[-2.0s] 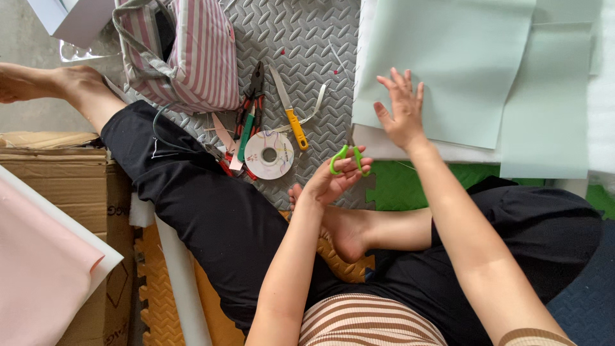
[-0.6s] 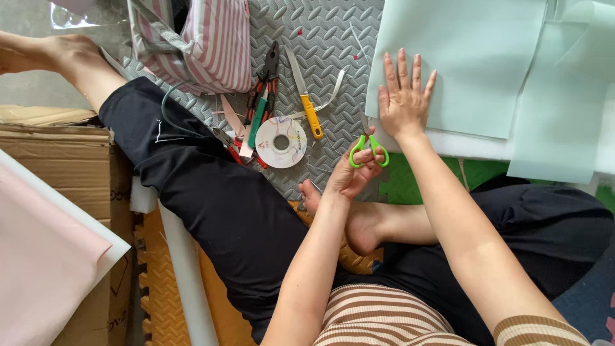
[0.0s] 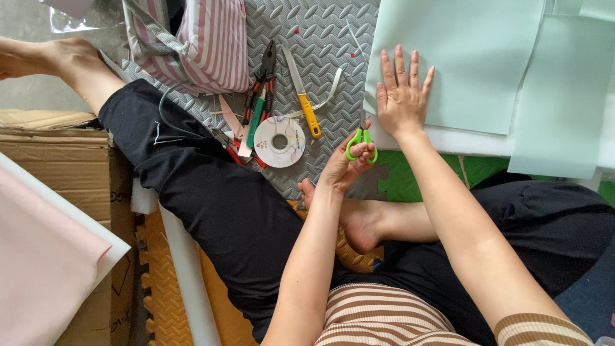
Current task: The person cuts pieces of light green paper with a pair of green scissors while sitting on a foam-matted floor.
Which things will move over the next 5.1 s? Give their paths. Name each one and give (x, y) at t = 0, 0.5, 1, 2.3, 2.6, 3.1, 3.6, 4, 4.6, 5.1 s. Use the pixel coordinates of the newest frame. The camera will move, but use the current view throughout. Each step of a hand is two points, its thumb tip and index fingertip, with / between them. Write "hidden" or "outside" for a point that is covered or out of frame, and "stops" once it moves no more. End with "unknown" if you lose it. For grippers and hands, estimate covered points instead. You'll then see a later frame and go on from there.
green-handled scissors: (362, 140) (362, 142) (361, 143) (357, 133) (357, 125) (358, 125) (357, 125) (353, 128) (357, 128) (358, 123)
left hand: (367, 150)/(369, 128) (365, 151)/(369, 130) (367, 154)/(369, 131) (360, 143)/(357, 138) (360, 135)/(358, 129) (361, 135)/(359, 132) (360, 136)/(358, 130) (357, 138)/(354, 134) (356, 135)/(361, 129) (361, 133)/(370, 122)
right hand: (378, 88)/(384, 56) (373, 115)/(382, 85) (381, 95)/(385, 71) (375, 94)/(387, 63) (375, 95)/(388, 63) (373, 95)/(389, 63) (373, 95)/(385, 63) (377, 88)/(385, 59) stops

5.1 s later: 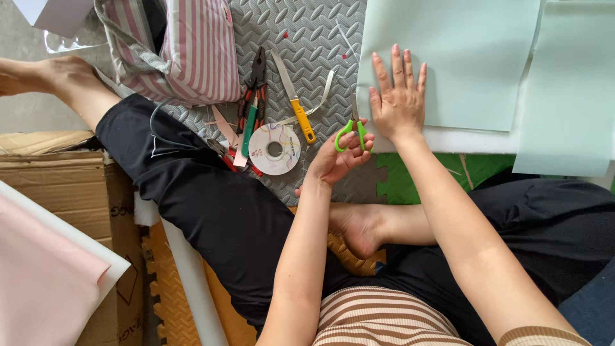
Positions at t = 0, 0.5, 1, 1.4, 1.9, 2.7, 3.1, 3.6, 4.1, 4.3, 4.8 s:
green-handled scissors: (353, 129) (355, 130) (354, 129) (355, 121) (356, 108) (357, 94) (356, 93) (360, 84) (360, 66) (359, 62) (359, 60)
left hand: (355, 139)/(365, 127) (357, 140)/(353, 136) (356, 140)/(352, 135) (356, 131)/(354, 127) (358, 118)/(356, 111) (359, 102)/(363, 97) (358, 106)/(360, 101) (360, 93)/(363, 89) (360, 74)/(362, 71) (359, 67)/(362, 63) (357, 67)/(360, 68)
right hand: (370, 92)/(375, 59) (372, 92)/(376, 59) (372, 93)/(376, 60) (372, 94)/(376, 60) (372, 92)/(377, 59) (378, 83)/(382, 49) (383, 63)/(387, 31) (383, 63)/(390, 25) (383, 64)/(389, 25) (383, 64)/(389, 26) (389, 38)/(395, 17)

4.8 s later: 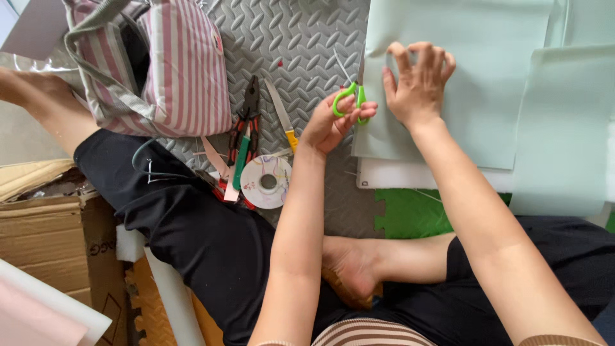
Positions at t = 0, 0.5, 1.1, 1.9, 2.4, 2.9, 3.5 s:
green-handled scissors: (356, 93) (358, 96) (360, 92) (362, 69) (365, 45) (333, 6) (322, 87)
yellow-handled knife: (287, 126) (287, 126) (287, 126) (287, 126) (287, 126) (287, 126) (275, 104)
left hand: (354, 101)/(357, 100) (360, 105)/(364, 104) (361, 102)/(366, 97) (363, 78)/(367, 75) (368, 50)/(370, 48) outside (296, 138)/(283, 120)
right hand: (388, 73)/(395, 52) (386, 72)/(392, 32) (385, 72)/(391, 32) (386, 73)/(391, 31) (383, 68)/(390, 33) (381, 72)/(388, 32) (408, 58)/(421, 20)

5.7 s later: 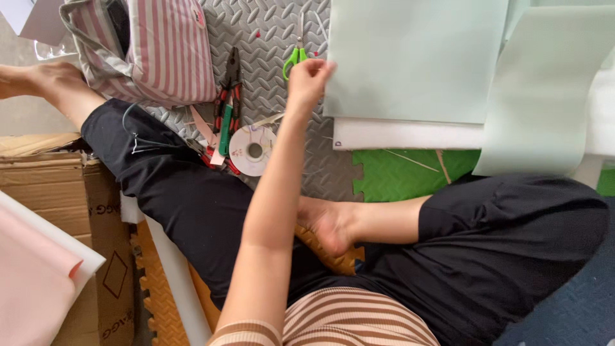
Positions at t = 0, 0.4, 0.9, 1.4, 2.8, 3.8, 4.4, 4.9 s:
large light green paper sheet: (413, 53) (406, 77) (415, 82) (371, 53) (341, 54) outside outside outside
narrow light green paper sheet: (540, 91) (540, 91) (540, 91) hidden hidden hidden hidden outside
stack of square light green paper sheets: hidden hidden hidden outside outside outside outside (443, 14)
left hand: (336, 64)/(332, 67) (343, 120)/(333, 112) (321, 100)/(325, 99) (314, 72)/(303, 60) (298, 91)/(298, 82) outside unknown
right hand: (590, 95)/(595, 71) (464, 94)/(497, 69) (467, 90)/(506, 57) unknown

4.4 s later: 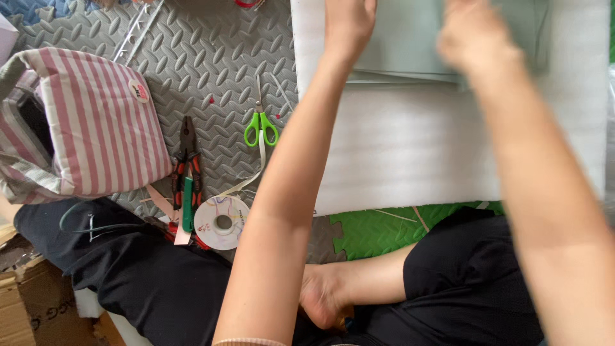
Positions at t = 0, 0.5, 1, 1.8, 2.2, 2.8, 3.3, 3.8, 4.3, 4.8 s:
large light green paper sheet: (365, 58) (367, 48) hidden hidden hidden (275, 238) outside stops
narrow light green paper sheet: hidden (494, 53) (398, 181) (418, 152) (416, 143) (392, 195) (388, 196) (442, 154) hidden hidden
stack of narrow light green paper pieces: (500, 34) (461, 43) (387, 156) (426, 137) (424, 106) (415, 173) (402, 192) (444, 186) (487, 216) (478, 228)
stack of square light green paper sheets: (408, 75) (411, 94) (317, 167) (337, 146) (336, 107) (315, 247) outside stops
right hand: (462, 29)/(454, 5) (517, 9)/outside (455, 167)/(486, 136) (464, 124)/(480, 108) (490, 60)/(501, 69) (450, 150)/(451, 147) (435, 183)/(459, 142) (439, 161)/(490, 132) (443, 156)/(535, 142) (519, 184)/(567, 170)

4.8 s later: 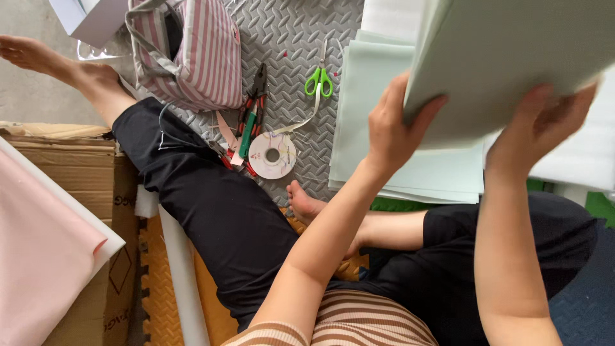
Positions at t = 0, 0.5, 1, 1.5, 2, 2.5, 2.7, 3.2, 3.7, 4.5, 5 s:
large light green paper sheet: (370, 106) (370, 106) (433, 117) (470, 118) outside outside outside (447, 97) (427, 108) (336, 113) (313, 122)
stack of narrow light green paper pieces: (500, 62) (411, 72) (211, 74) (291, 81) (396, 114) (539, 72) (581, 55) (574, 44) stops
stack of square light green paper sheets: (413, 168) (413, 168) (413, 168) (413, 168) (454, 135) (600, 94) outside (609, 111) stops
square light green paper sheet: hidden hidden (418, 184) (444, 174) hidden hidden hidden (407, 182) (261, 156) (241, 160) (241, 160)
small light green paper sheet: hidden hidden hidden hidden hidden hidden hidden hidden (537, 97) (548, 107) (574, 78)
left hand: (440, 109)/(412, 85) (377, 120)/(369, 105) (265, 130)/(253, 114) (308, 134)/(297, 119) (362, 140)/(332, 124) (497, 94)/(467, 82) (550, 88)/(500, 92) (355, 111)/(360, 99) (214, 133)/(202, 120) (282, 141)/(271, 134) (312, 109)/(308, 81)
right hand: (537, 95)/(575, 78) (485, 115)/(505, 104) (494, 127)/(510, 124) (543, 127)/(562, 117) outside unknown

